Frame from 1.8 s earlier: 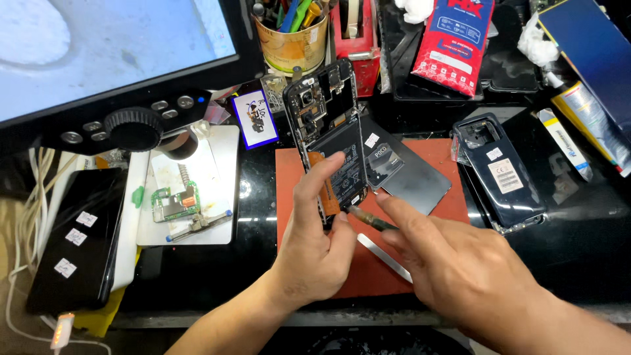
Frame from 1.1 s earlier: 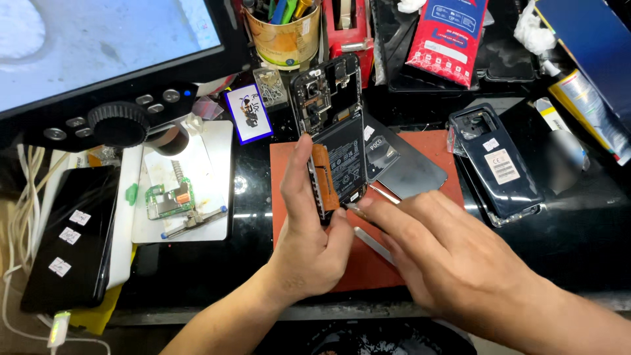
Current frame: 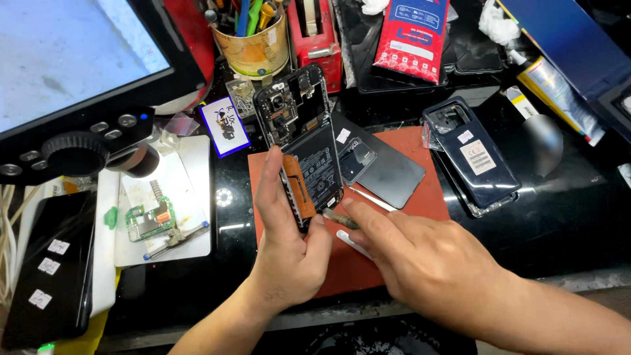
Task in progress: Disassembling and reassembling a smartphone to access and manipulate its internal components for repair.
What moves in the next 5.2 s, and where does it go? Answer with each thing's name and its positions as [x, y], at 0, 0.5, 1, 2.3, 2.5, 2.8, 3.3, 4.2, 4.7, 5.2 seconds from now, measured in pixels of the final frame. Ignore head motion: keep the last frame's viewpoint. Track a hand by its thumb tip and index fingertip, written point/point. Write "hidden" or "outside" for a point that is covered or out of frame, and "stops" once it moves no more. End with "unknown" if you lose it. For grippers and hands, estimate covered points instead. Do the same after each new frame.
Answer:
opened smartphone with exposed battery: [301, 146] [280, 139] [289, 148] [315, 173] [330, 172] [333, 175] [326, 171] [311, 189] stops
slim dark-handled metal-tipped tool: [355, 226] [468, 169] [464, 188] [437, 169] stops
left hand: [316, 219]/[276, 156] [306, 210]/[251, 134] [254, 172]/[279, 122] [334, 220]/[300, 143] [355, 224]/[314, 154] [360, 226]/[317, 165] [355, 218]/[315, 177] [290, 211]/[323, 201] [268, 211]/[305, 215] [326, 221]/[334, 208]
right hand: [350, 242]/[346, 206] [470, 177]/[457, 154] [465, 188]/[459, 174] [339, 189]/[323, 171] [358, 186]/[347, 184] [364, 191]/[356, 192] [365, 200]/[356, 197] [369, 252]/[356, 220] [359, 250]/[342, 230] [365, 241]/[340, 224]

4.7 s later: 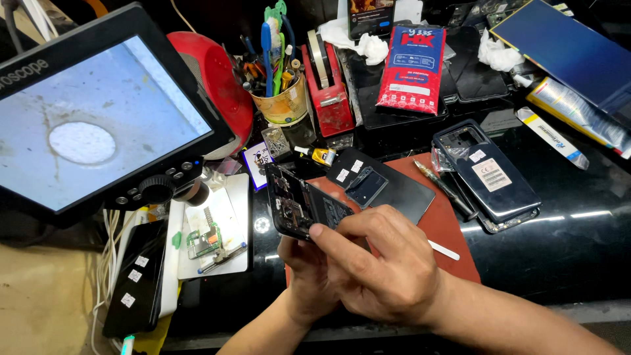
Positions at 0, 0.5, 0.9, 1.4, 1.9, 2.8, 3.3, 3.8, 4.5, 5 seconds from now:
opened smartphone with exposed battery: [304, 205] [304, 206] [300, 206] [303, 196] [311, 196] [315, 198] [312, 199] [313, 196] [311, 194] [316, 196]
left hand: [285, 229]/[315, 232] [327, 235]/[335, 224] [349, 242]/[303, 225] [349, 244]/[304, 211] [341, 246]/[306, 209] [338, 249]/[301, 210] [335, 250]/[298, 210] [338, 248]/[299, 209] [336, 248]/[297, 207] [338, 251]/[303, 207]
right hand: [335, 250]/[317, 232] [341, 244]/[317, 228] [338, 241]/[316, 226] [340, 232]/[318, 213] [343, 231]/[328, 205] [347, 224]/[345, 195] [344, 226]/[344, 191] [347, 223]/[345, 190] [350, 216]/[340, 189] [350, 218]/[345, 191]

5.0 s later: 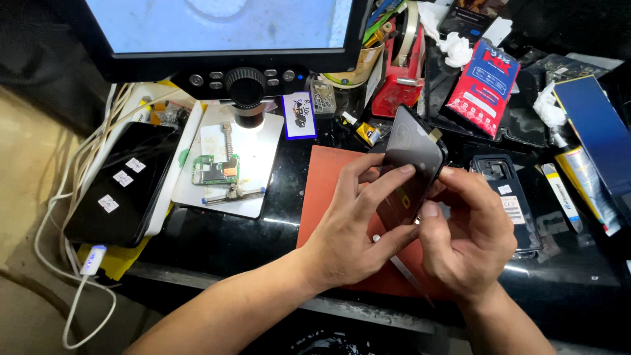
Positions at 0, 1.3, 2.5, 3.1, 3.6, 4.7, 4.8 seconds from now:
opened smartphone with exposed battery: [412, 168] [412, 166] [416, 172] [402, 185] [417, 176] [411, 177] [410, 177]
left hand: [415, 229]/[406, 173] [416, 229]/[407, 174] [418, 230]/[411, 182] [406, 260]/[389, 215] [426, 240]/[420, 198] [410, 239]/[403, 189] [410, 239]/[401, 189]
right hand: [432, 202]/[445, 174] [431, 204]/[448, 175] [431, 213]/[443, 188] [458, 249]/[460, 225] [449, 232]/[453, 209] [433, 220]/[456, 187] [433, 221]/[457, 189]

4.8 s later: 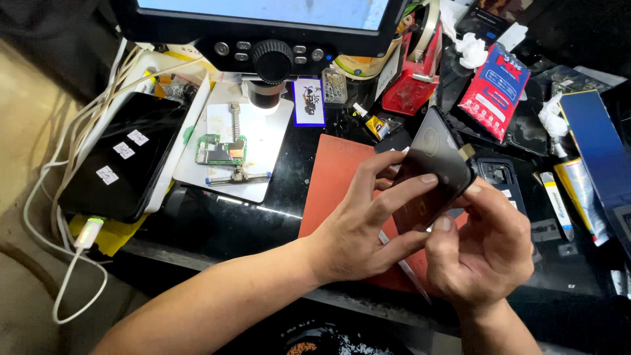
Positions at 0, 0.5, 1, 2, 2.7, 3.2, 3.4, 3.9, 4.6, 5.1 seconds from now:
opened smartphone with exposed battery: [432, 173] [431, 173] [431, 173] [430, 173] [430, 172] [431, 167] [426, 168] [447, 199] [440, 200] [408, 154]
left hand: [427, 235]/[427, 183] [425, 235]/[425, 183] [425, 235]/[425, 184] [424, 235]/[422, 183] [422, 234]/[423, 183] [426, 231]/[425, 172] [420, 214]/[419, 146] [427, 202]/[436, 172] [425, 212]/[432, 174] [398, 170]/[403, 135]
right hand: [449, 219]/[479, 188] [449, 218]/[478, 190] [448, 218]/[476, 189] [448, 218]/[479, 190] [447, 217]/[479, 189] [452, 211]/[480, 177] [488, 197]/[511, 162] [475, 171]/[458, 160] [452, 163]/[453, 168] [462, 169]/[469, 144]

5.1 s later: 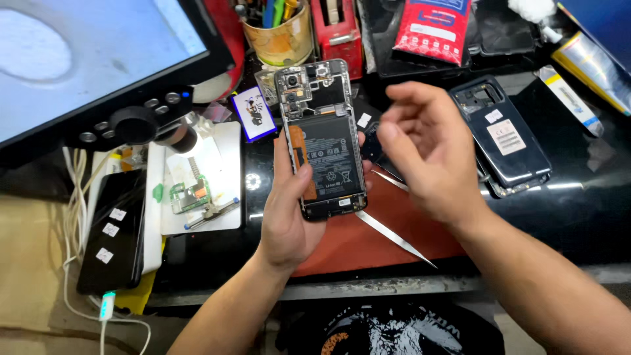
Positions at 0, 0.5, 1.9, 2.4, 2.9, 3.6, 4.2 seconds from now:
opened smartphone with exposed battery: [321, 141] [289, 140] [274, 130] [274, 134] [284, 143] [292, 147] [292, 143]
left hand: [309, 166]/[315, 121] [270, 155]/[288, 115] [257, 145]/[270, 112] [249, 143]/[274, 113] [253, 146]/[293, 120] [265, 152]/[291, 122] [270, 154]/[289, 120]
right hand: [384, 132]/[387, 99] [336, 205]/[328, 199] [489, 112]/[491, 103] outside/[617, 326] [464, 299]/[489, 312] [329, 201]/[322, 185] [332, 208]/[329, 186]

